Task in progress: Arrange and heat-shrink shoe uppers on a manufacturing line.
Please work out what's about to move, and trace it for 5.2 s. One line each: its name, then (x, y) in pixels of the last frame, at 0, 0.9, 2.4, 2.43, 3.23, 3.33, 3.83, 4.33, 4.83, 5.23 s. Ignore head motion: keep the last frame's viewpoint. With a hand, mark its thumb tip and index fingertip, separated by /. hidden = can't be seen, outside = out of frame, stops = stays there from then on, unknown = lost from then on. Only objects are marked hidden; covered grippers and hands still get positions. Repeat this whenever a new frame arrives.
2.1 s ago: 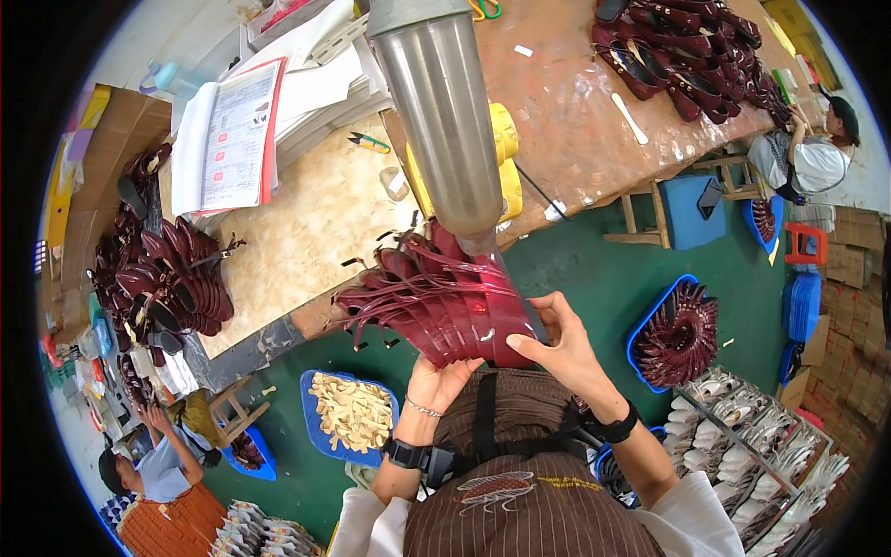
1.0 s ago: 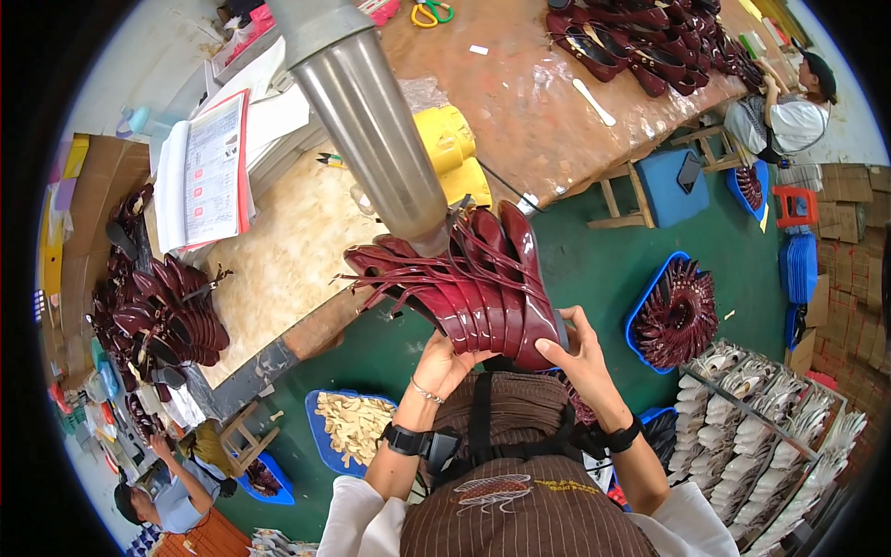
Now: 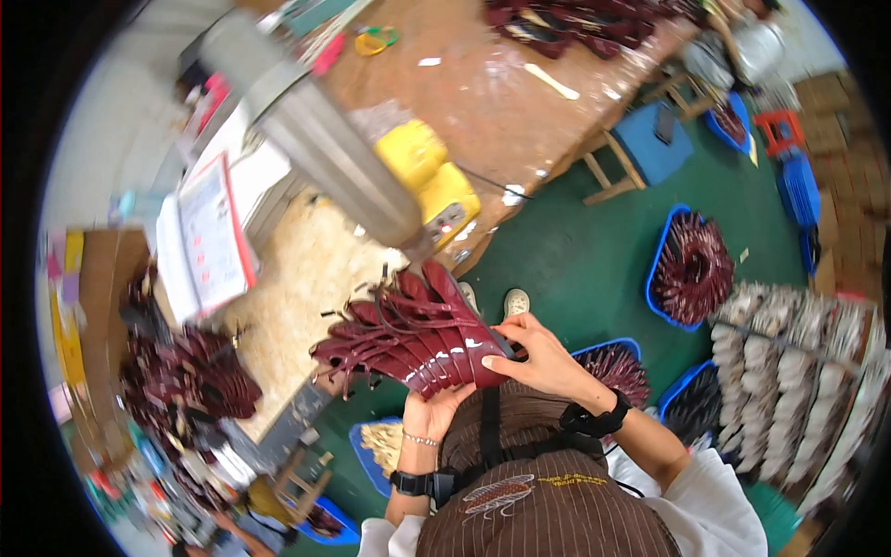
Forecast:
nested stack of burgundy patent shoes: (415, 338) (657, 409) (623, 399) (622, 403) hidden hidden hidden hidden hidden hidden
nested stack of burgundy shoes with gold buckles: (188, 390) (188, 390) (188, 390) (188, 390) (188, 390) (188, 390) (188, 390) (188, 390) (188, 390) (206, 388)
left hand: (420, 368)/(442, 350) (623, 434)/(647, 407) (627, 382)/(642, 367) (625, 384)/(642, 369) (538, 404)/(519, 388) (525, 422)/(505, 411) (447, 474)/(440, 471) (331, 473)/(329, 466) (317, 473)/(321, 466) (279, 436)/(281, 433)
right hand: (491, 362)/(497, 328) (622, 432)/(628, 417) (608, 410)/(607, 405) (608, 410)/(605, 406) (583, 410)/(577, 411) (584, 421)/(580, 421) (578, 387)/(572, 388) (389, 425)/(400, 414) (258, 436)/(275, 422) (233, 408)/(246, 390)

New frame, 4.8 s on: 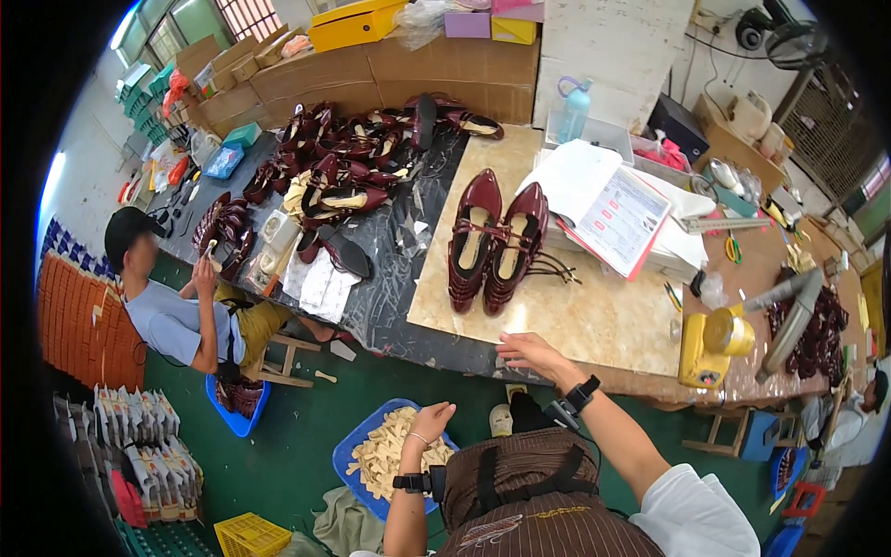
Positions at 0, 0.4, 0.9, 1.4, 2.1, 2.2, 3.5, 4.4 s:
nested stack of burgundy shoes with gold buckles: (473, 244) (474, 245) (482, 254) (474, 208) (455, 291) (452, 291) (420, 259) (431, 267)
nested stack of burgundy shoes with loose straps: (517, 248) (517, 248) (517, 248) (517, 248) (517, 248) (517, 248) (517, 248) (528, 272)
left hand: (453, 407)/(447, 403) (452, 345)/(441, 343) (451, 271)/(462, 286) (419, 254)/(422, 242) (412, 316)/(428, 317) (410, 318)/(427, 319) (414, 312)/(419, 298) (420, 321)/(425, 304)
right hand: (504, 335)/(502, 343) (464, 282)/(474, 289) (474, 296)/(480, 285) (455, 279)/(453, 267) (439, 332)/(457, 304) (437, 334)/(455, 307) (552, 289)/(558, 281) (510, 299)/(527, 296)

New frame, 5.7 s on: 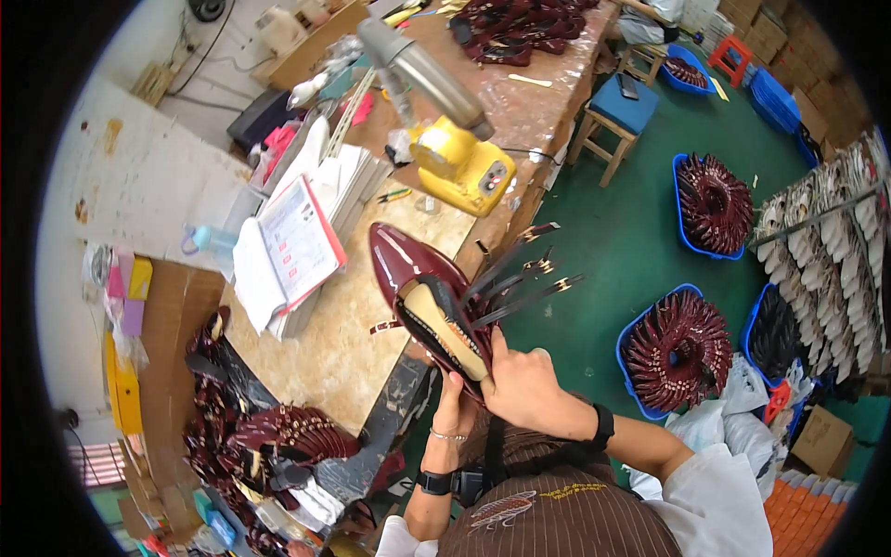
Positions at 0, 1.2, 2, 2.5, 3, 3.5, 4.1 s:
nested stack of burgundy shoes with loose straps: (434, 306) (548, 250) (557, 199) (537, 205) (522, 204) (489, 221) (510, 204)
left hand: (448, 372)/(461, 342) (526, 257)/(557, 258) (538, 211)/(566, 200) (520, 218)/(543, 199) (511, 211)/(526, 189) (482, 247)/(498, 222) (504, 231)/(524, 210)
right hand: (488, 374)/(505, 332) (658, 204)/(652, 203) (654, 153)/(648, 154) (640, 144)/(634, 142) (623, 145)/(619, 148) (544, 193)/(532, 199) (566, 175)/(552, 173)

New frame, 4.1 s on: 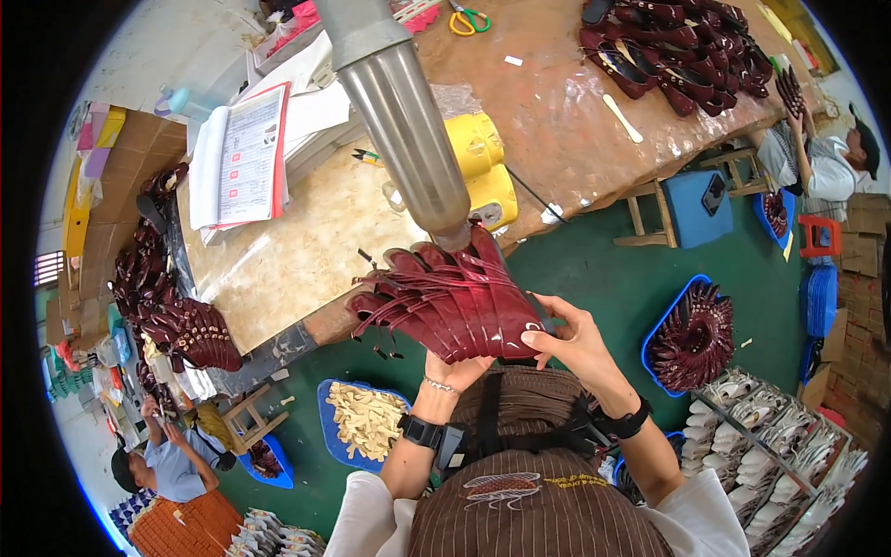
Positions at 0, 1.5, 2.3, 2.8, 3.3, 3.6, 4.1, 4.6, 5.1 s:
nested stack of burgundy shoes with loose straps: (452, 299) (439, 301) (518, 285) (443, 293) (416, 313) (471, 308) (530, 297) (494, 291) (511, 296)
left hand: (434, 309)/(474, 296) (424, 302)/(473, 289) (508, 293)/(538, 293) (432, 291)/(476, 281) (408, 314)/(445, 294) (464, 315)/(499, 309) (528, 317)/(550, 313) (491, 307)/(519, 299) (515, 311)/(545, 315)
right hand: (524, 337)/(525, 298) (511, 333)/(525, 310) (579, 340)/(590, 327) (513, 334)/(530, 312) (479, 359)/(497, 321) (538, 369)/(556, 340) (585, 374)/(600, 359) (563, 344)/(570, 342) (585, 359)/(588, 360)

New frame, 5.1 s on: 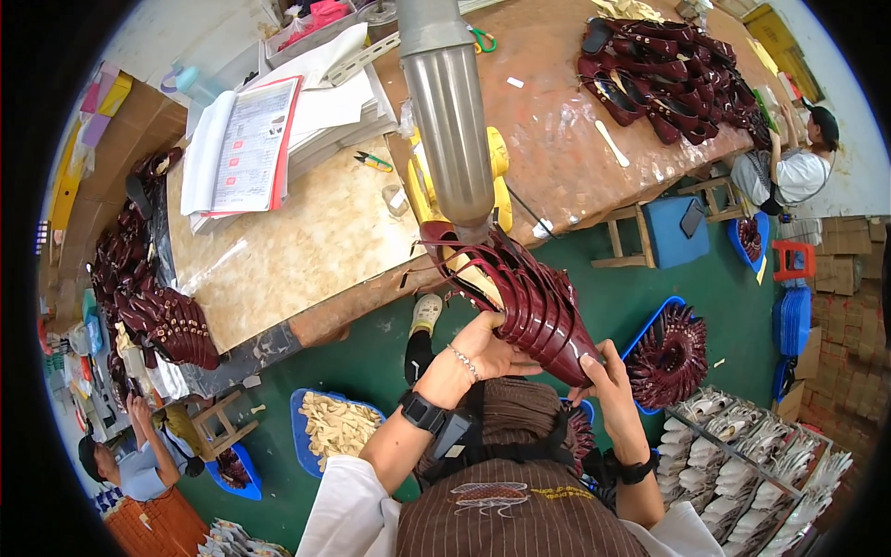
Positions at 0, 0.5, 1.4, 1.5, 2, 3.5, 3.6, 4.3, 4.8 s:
nested stack of burgundy shoes with loose straps: (512, 298) (486, 296) (364, 291) (372, 293) (548, 431) (541, 466) (546, 466) (544, 467) hidden
left hand: (514, 313)/(541, 319) (485, 317)/(512, 322) (379, 354)/(389, 341) (383, 348)/(394, 346) (497, 458)/(515, 442) (580, 439)/(596, 434) (581, 438)/(598, 434) (530, 413)/(536, 408) (467, 457)/(462, 444)
right hand: (585, 357)/(585, 359) (556, 354)/(562, 357) (373, 379)/(431, 334) (378, 373)/(431, 344) (508, 475)/(526, 464) (508, 457)/(514, 457) (518, 456)/(522, 454) (514, 441)/(510, 439) (487, 492)/(485, 487)

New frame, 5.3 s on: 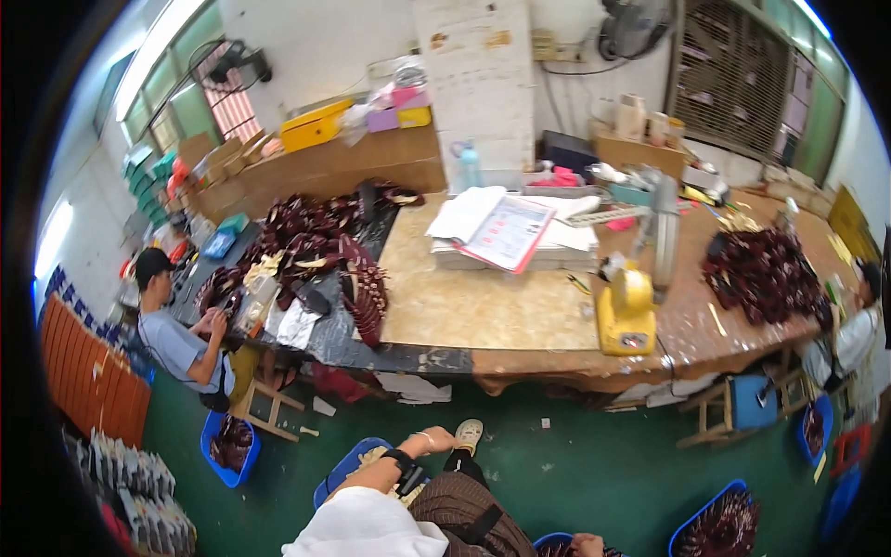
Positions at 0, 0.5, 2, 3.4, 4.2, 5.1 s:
nested stack of burgundy shoes with gold buckles: (365, 290) (365, 290) (607, 408) (666, 362) (663, 348) (638, 326)
left hand: (462, 443)/(455, 445) (346, 330)/(358, 342) (542, 380)/(565, 356) (618, 365)/(619, 354) (610, 354)/(609, 345) (581, 354)/(578, 341)
right hand: (577, 539)/(577, 542) (430, 358)/(440, 363) (579, 430)/(566, 420) (647, 413)/(638, 407) (646, 397)/(637, 390) (629, 377)/(621, 366)

